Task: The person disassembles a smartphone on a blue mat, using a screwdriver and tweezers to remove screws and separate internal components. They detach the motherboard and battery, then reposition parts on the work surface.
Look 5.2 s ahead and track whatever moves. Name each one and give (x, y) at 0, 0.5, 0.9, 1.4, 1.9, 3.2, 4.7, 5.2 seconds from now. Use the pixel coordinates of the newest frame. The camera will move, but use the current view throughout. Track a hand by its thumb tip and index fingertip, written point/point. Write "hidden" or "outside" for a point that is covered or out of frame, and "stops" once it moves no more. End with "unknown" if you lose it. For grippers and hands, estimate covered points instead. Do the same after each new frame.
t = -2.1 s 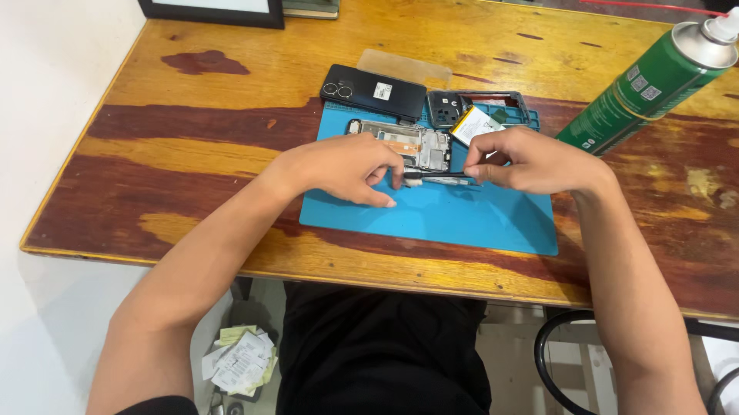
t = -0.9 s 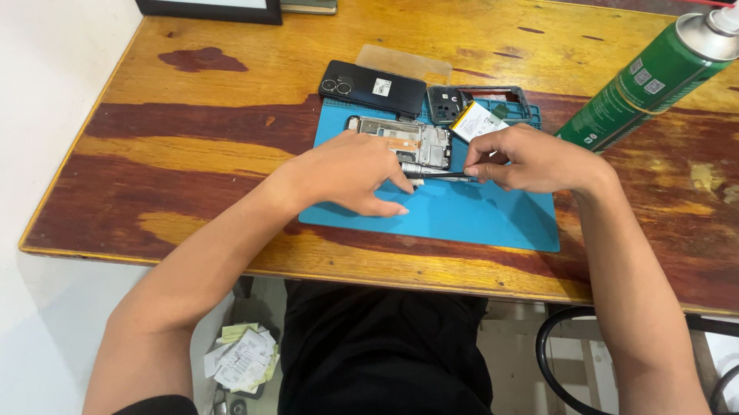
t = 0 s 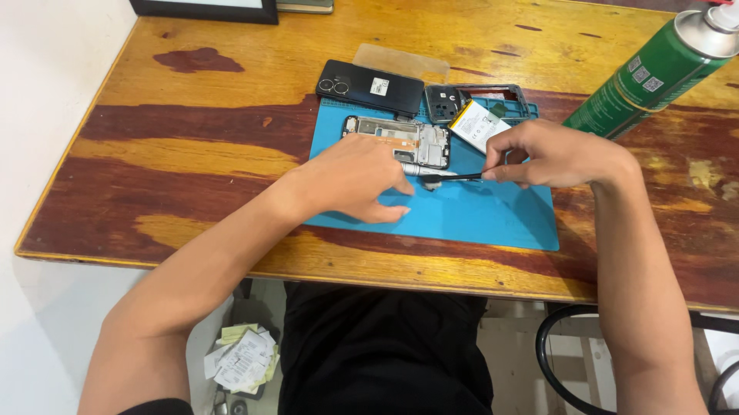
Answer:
black cleaning brush: (469, 176) (468, 174) (475, 172) (475, 169) (485, 171) (485, 155) (482, 162) (483, 169)
silver precision screwdriver: (432, 172) (432, 172) (432, 172) (432, 172) (432, 172) (414, 147) (422, 149) (433, 143)
left hand: (400, 212)/(407, 193) (415, 216)/(429, 193) (413, 224)/(427, 189) (404, 229)/(430, 183) (401, 238)/(427, 185) (419, 126)/(421, 115) (425, 135)/(432, 120) (438, 138)/(455, 110)
right hand: (486, 182)/(493, 178) (483, 180)/(492, 178) (487, 178)/(495, 174) (495, 176)/(503, 174) (500, 179)/(511, 175) (509, 161)/(503, 157) (503, 168)/(503, 164) (497, 175)/(505, 171)

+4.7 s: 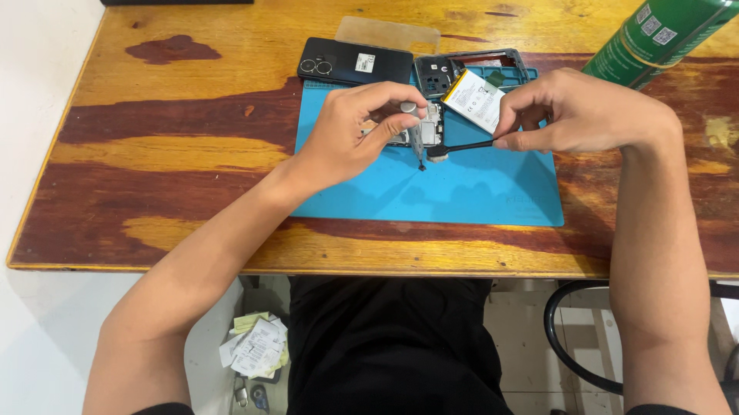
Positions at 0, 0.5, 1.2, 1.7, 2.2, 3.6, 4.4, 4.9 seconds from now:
black cleaning brush: (480, 144) (482, 152) (479, 158) (479, 158) (479, 156) (456, 181) (466, 180) (466, 180)
silver precision screwdriver: (415, 135) (427, 129) (434, 132) (431, 129) (433, 132) (342, 128) (308, 108) (181, 132)
tiny black phone component: (423, 168) (423, 168) (423, 168) (423, 168) (423, 168) (423, 168) (438, 149) (441, 102)
left hand: (416, 120)/(422, 104) (431, 123)/(447, 91) (430, 122)/(453, 87) (428, 121)/(450, 85) (428, 125)/(448, 89) (390, 116)/(404, 83) (309, 116)/(306, 90) (415, 158)/(405, 88)
right hand: (503, 149)/(503, 145) (497, 157)/(506, 152) (497, 161)/(499, 156) (493, 162)/(503, 160) (495, 159)/(505, 157) (442, 177)/(434, 161) (450, 159)/(442, 147) (451, 111)/(447, 97)

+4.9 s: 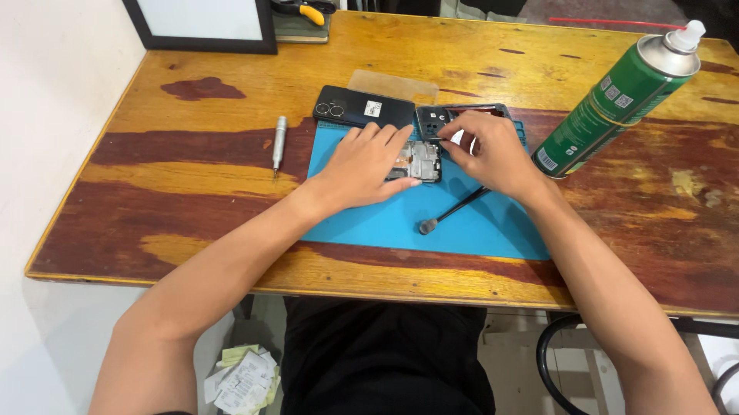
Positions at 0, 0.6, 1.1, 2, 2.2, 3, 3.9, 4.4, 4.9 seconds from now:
opened phone chassis: (393, 160) (371, 139) (376, 136) (381, 146) stops
tiny black phone component: (439, 139) (436, 95) (435, 103) (437, 115) (434, 117) (425, 122) (431, 119) (426, 120) (423, 121)
left hand: (415, 186)/(408, 126) (406, 148)/(371, 110) (412, 135)/(372, 108) (404, 121)/(383, 118) (404, 122)/(384, 121) (403, 124)/(388, 119) (403, 122)/(396, 113) stops
right hand: (447, 147)/(444, 135) (442, 101)/(438, 90) (439, 110)/(439, 97) (440, 125)/(440, 109) (437, 129)/(437, 111) (432, 132)/(432, 121) (438, 127)/(435, 117) (432, 134)/(430, 118) (430, 132)/(427, 117)

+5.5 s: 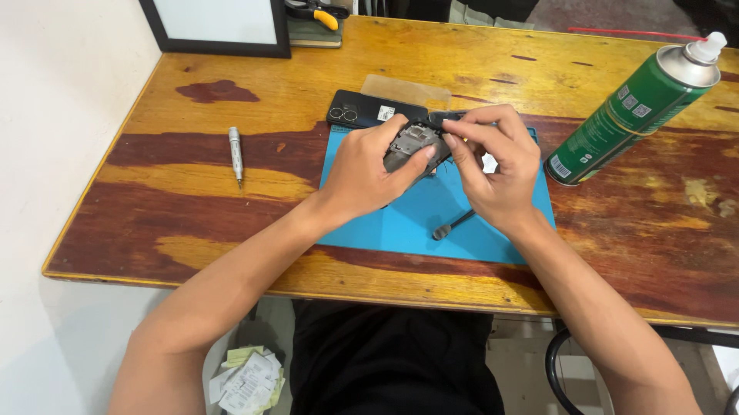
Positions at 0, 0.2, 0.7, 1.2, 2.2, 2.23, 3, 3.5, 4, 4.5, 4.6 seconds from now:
opened phone chassis: (402, 159) (401, 160) (407, 167) (413, 176) stops
left hand: (432, 153)/(413, 145) (433, 150)/(413, 144) (424, 140)/(428, 116) (429, 152)/(425, 132) (428, 141)/(425, 133) (428, 141)/(424, 134) (433, 148)/(429, 138) (434, 153)/(432, 137) (433, 154)/(430, 141) stops
right hand: (448, 135)/(448, 124) (449, 134)/(453, 128) (452, 129)/(459, 124) (449, 135)/(455, 130) (442, 144)/(440, 128) (441, 144)/(440, 128) (445, 145)/(450, 136) (447, 144)/(451, 135) (443, 146)/(449, 140) (441, 146)/(442, 141) (441, 146)/(442, 141)

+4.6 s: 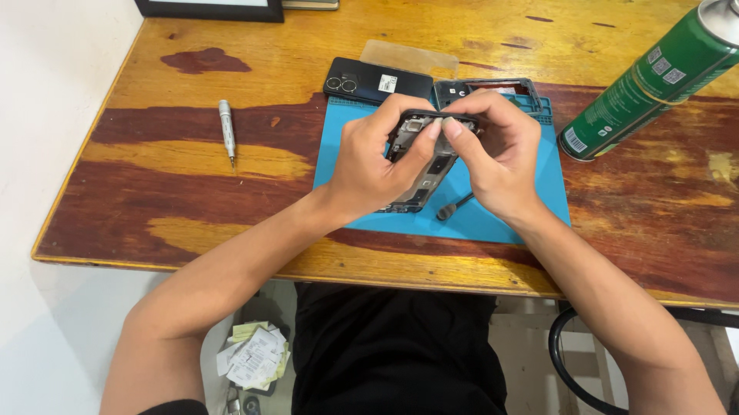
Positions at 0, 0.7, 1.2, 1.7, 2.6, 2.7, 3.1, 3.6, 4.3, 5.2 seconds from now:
tiny black phone component: hidden hidden hidden hidden hidden hidden hidden hidden (455, 110) (425, 93)
left hand: (437, 130)/(431, 118) (438, 131)/(433, 117) (438, 130)/(433, 117) (437, 124)/(433, 113) (438, 127)/(437, 113) (440, 126)/(437, 110) (438, 123)/(435, 107) (436, 122)/(434, 105) (434, 122)/(434, 106) (414, 103)/(408, 95)
right hand: (447, 124)/(449, 118) (447, 124)/(451, 120) (448, 125)/(450, 120) (456, 125)/(451, 115) (451, 116)/(453, 114) (452, 115)/(456, 115) (449, 114)/(453, 115) (447, 113)/(451, 111) (447, 118)/(450, 110) (437, 121)/(450, 99)

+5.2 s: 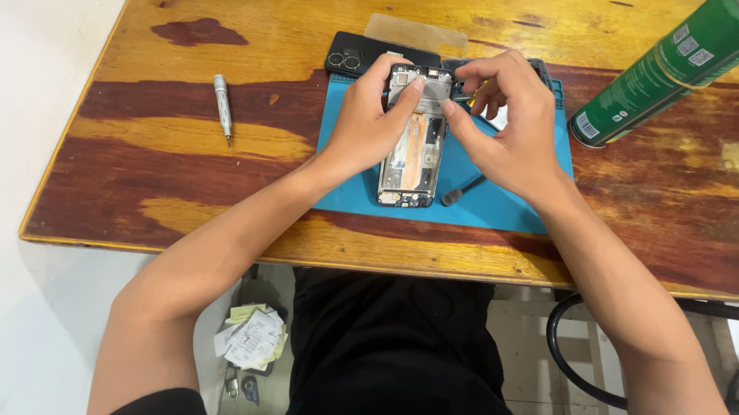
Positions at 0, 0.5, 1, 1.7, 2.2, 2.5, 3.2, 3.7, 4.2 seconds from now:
left hand: (421, 83)/(415, 74) (423, 78)/(421, 76) (426, 80)/(423, 75) (422, 82)/(421, 76) (431, 87)/(432, 76) (427, 87)/(430, 76) (425, 88)/(426, 85) stops
right hand: (446, 103)/(461, 79) (458, 339)/(444, 336) (447, 327)/(433, 321) (441, 338)/(431, 337) (444, 74)/(444, 64) (443, 78)/(443, 68) (456, 84)/(453, 74) (444, 84)/(443, 71) (456, 92)/(439, 78)

